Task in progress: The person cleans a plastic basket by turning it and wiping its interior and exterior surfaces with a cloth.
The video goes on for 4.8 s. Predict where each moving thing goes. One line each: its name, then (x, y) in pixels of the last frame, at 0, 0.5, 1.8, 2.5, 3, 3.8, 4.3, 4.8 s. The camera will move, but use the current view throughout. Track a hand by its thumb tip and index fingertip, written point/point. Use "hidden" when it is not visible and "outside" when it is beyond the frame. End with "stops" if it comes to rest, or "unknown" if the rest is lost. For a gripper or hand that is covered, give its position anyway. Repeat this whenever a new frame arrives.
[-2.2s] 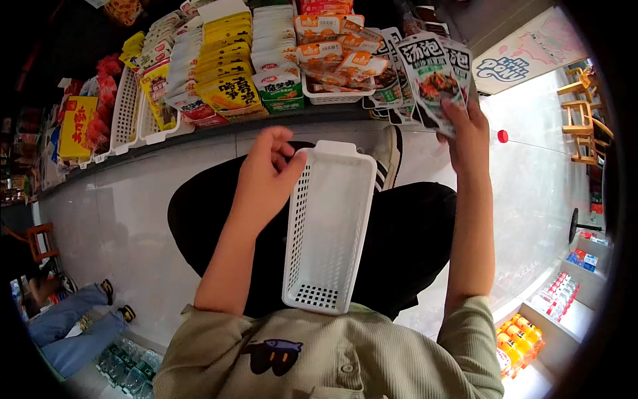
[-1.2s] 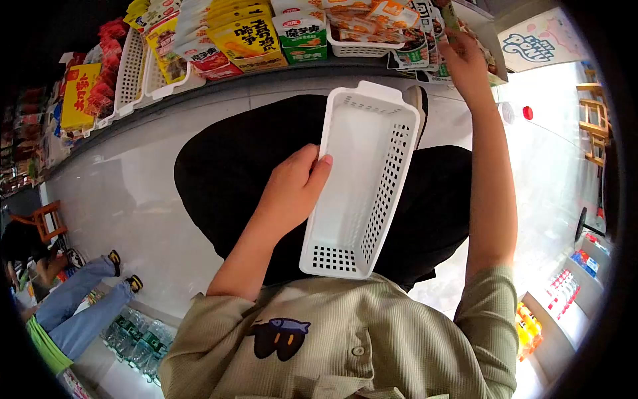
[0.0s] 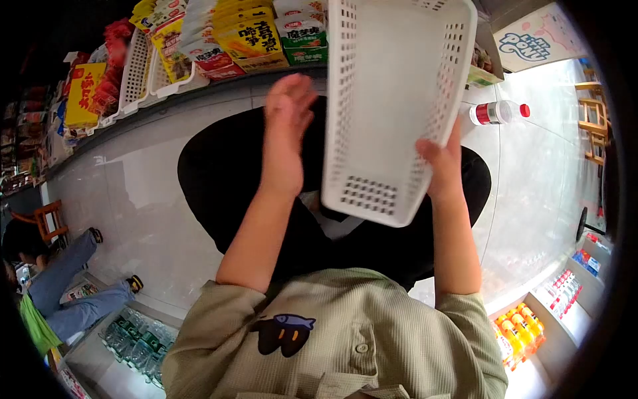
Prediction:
white plastic basket: (394, 105) (364, 118) (335, 149) (369, 167) (366, 167) (365, 180) (375, 183) (370, 200)
blue cloth: hidden hidden hidden (456, 154) (489, 180) (387, 139) (424, 109) (421, 130)
left hand: (278, 92)/(299, 79) (328, 134)/(320, 96) (294, 140)/(313, 126) (352, 154)/(345, 138) (341, 158)/(339, 135) (353, 186)/(345, 114) (356, 188)/(359, 125) (353, 191)/(354, 127)
right hand: (411, 149)/(423, 83) (410, 162)/(403, 97) (488, 196)/(489, 198) (461, 162)/(465, 167) (493, 178)/(489, 177) (393, 111)/(371, 72) (384, 130)/(355, 93) (375, 144)/(348, 106)

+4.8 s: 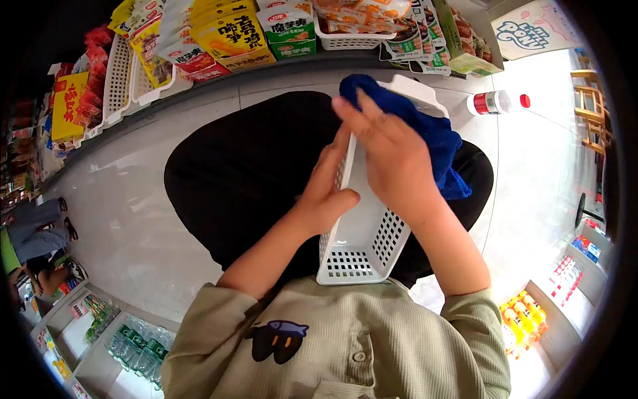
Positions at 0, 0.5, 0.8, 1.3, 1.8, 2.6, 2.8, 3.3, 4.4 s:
white plastic basket: (369, 204) (375, 192) (380, 186) (378, 190) (375, 191) (379, 178) (383, 173) (360, 159) (348, 168)
blue cloth: (424, 130) (457, 136) (418, 120) (406, 116) (410, 131) (435, 100) (442, 98) (420, 120) (410, 92)
left hand: (351, 196)/(349, 126) (357, 204)/(349, 121) (362, 211)/(336, 123) (354, 210)/(340, 130) (350, 213)/(338, 134) (352, 200)/(346, 122) (354, 194)/(349, 121) (326, 173)/(324, 113) (310, 171)/(316, 108)
right hand: (373, 145)/(342, 106) (401, 121)/(383, 78) (419, 128)/(410, 86) (421, 132)/(409, 93) (435, 140)/(420, 106) (450, 150)/(435, 120) (453, 152)/(441, 118) (432, 174)/(420, 139) (432, 131)/(406, 104)

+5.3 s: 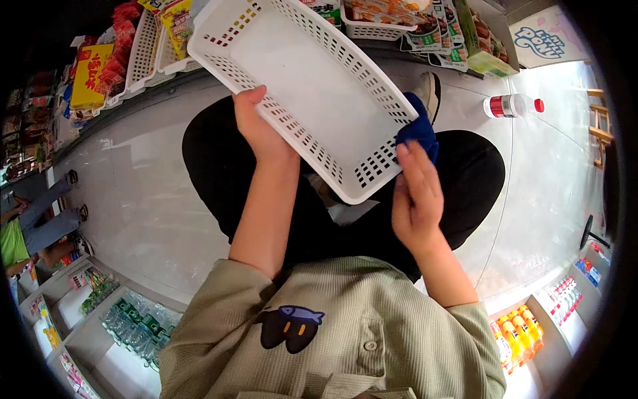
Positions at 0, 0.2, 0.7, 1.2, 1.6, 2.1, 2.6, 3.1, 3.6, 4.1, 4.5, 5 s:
white plastic basket: (309, 90) (317, 80) (328, 77) (345, 72) (371, 86) (405, 107) (338, 83) (338, 84) (356, 88) (361, 81) (344, 84) (352, 87)
blue cloth: (419, 130) (398, 168) (416, 149) (437, 153) (485, 123) (365, 163) (411, 160) (533, 177) (375, 118) (339, 122) (333, 119) (333, 92)
left hand: (258, 89)/(262, 59) (262, 83)/(266, 55) (272, 79)/(280, 58) (210, 74)/(239, 56) (279, 123)/(286, 91) (310, 150)/(311, 126) (251, 117)/(255, 89) (235, 94)/(246, 71) (240, 111)/(258, 76) (243, 115)/(261, 77) stops
right hand: (406, 182)/(398, 149) (364, 219)/(344, 197) (392, 174)/(387, 157) (473, 155)/(469, 142) (487, 138)/(496, 107) (328, 198)/(312, 166) (458, 145)/(455, 125) (596, 216)/(602, 186) (294, 89)/(294, 78) (306, 86)/(310, 80) (303, 86)/(307, 78) (290, 103)/(274, 94)

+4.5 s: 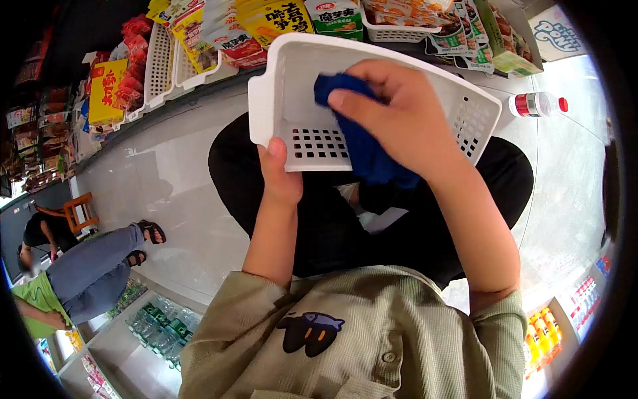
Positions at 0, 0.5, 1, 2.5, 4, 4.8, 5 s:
white plastic basket: (374, 100) (382, 102) (386, 106) (380, 112) (382, 99) (403, 102) (407, 103)
blue cloth: (364, 140) (362, 107) (340, 109) (350, 120) (425, 129) (331, 116) (340, 137)
left hand: (271, 140)/(286, 91) (273, 144)/(283, 92) (279, 151)/(289, 102) (274, 145)/(300, 104) (302, 118)/(301, 94) (323, 148)/(319, 107) (324, 148)/(322, 109)
right hand: (331, 106)/(334, 96) (318, 121)/(300, 110) (343, 134)/(304, 128) (330, 175)/(324, 167) (421, 140)/(420, 112) (335, 125)/(326, 100) (340, 116)/(329, 89)

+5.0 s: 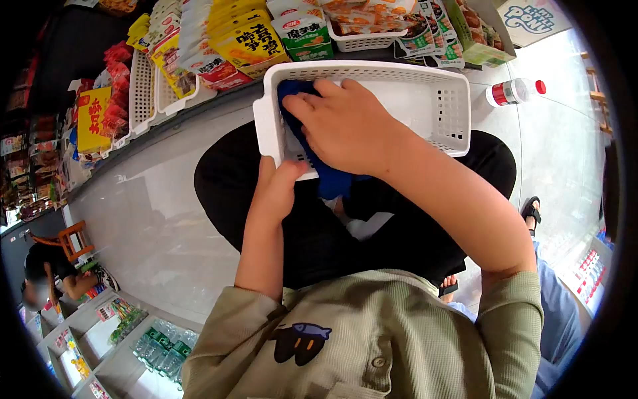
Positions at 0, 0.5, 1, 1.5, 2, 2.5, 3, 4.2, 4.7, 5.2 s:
white plastic basket: (377, 110) (361, 119) (356, 115) (369, 112) (370, 115) (373, 116) (377, 118) (365, 122) (365, 125) (358, 128)
blue cloth: (314, 150) (356, 144) (404, 132) (361, 96) (345, 101) (303, 122) (315, 119) (349, 103) (423, 102) (392, 106)
left hand: (299, 163)/(295, 124) (305, 174)/(300, 124) (299, 163)/(291, 123) (297, 168)/(283, 122) (301, 159)/(294, 121) (305, 161)/(287, 123) (308, 169)/(299, 129) (316, 176)/(293, 121) (320, 183)/(284, 114) (316, 188)/(282, 115)
right hand: (313, 130)/(299, 105) (365, 127)/(372, 110) (420, 110)/(423, 79) (314, 130)/(294, 94) (324, 139)/(297, 113) (293, 137)/(283, 100) (317, 150)/(298, 121) (329, 144)/(312, 131) (418, 126)/(418, 125) (382, 140)/(377, 136)

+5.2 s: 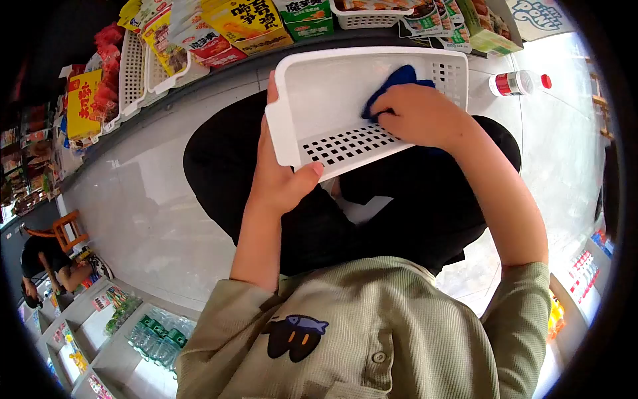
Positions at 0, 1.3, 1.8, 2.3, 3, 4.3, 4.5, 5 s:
white plastic basket: (361, 105) (363, 107) (365, 105) (373, 104) (352, 84) (315, 28) (325, 34) (340, 20)
blue cloth: (397, 85) (396, 85) (413, 90) (359, 94) (459, 98) (461, 109) (485, 96) (394, 97)
left hand: (315, 168)/(278, 90) (322, 169)/(283, 95) (323, 168)/(278, 92) (321, 167)/(288, 100) (285, 118)/(268, 88) (325, 74)/(299, 47) (330, 83)/(291, 54) (343, 101)/(292, 52)
right hand: (385, 120)/(379, 116) (393, 116)/(388, 113) (415, 107)/(409, 103) (328, 142)/(322, 140) (476, 81)/(485, 80) (475, 84)/(472, 54) (504, 93)/(504, 57) (380, 129)/(354, 88)

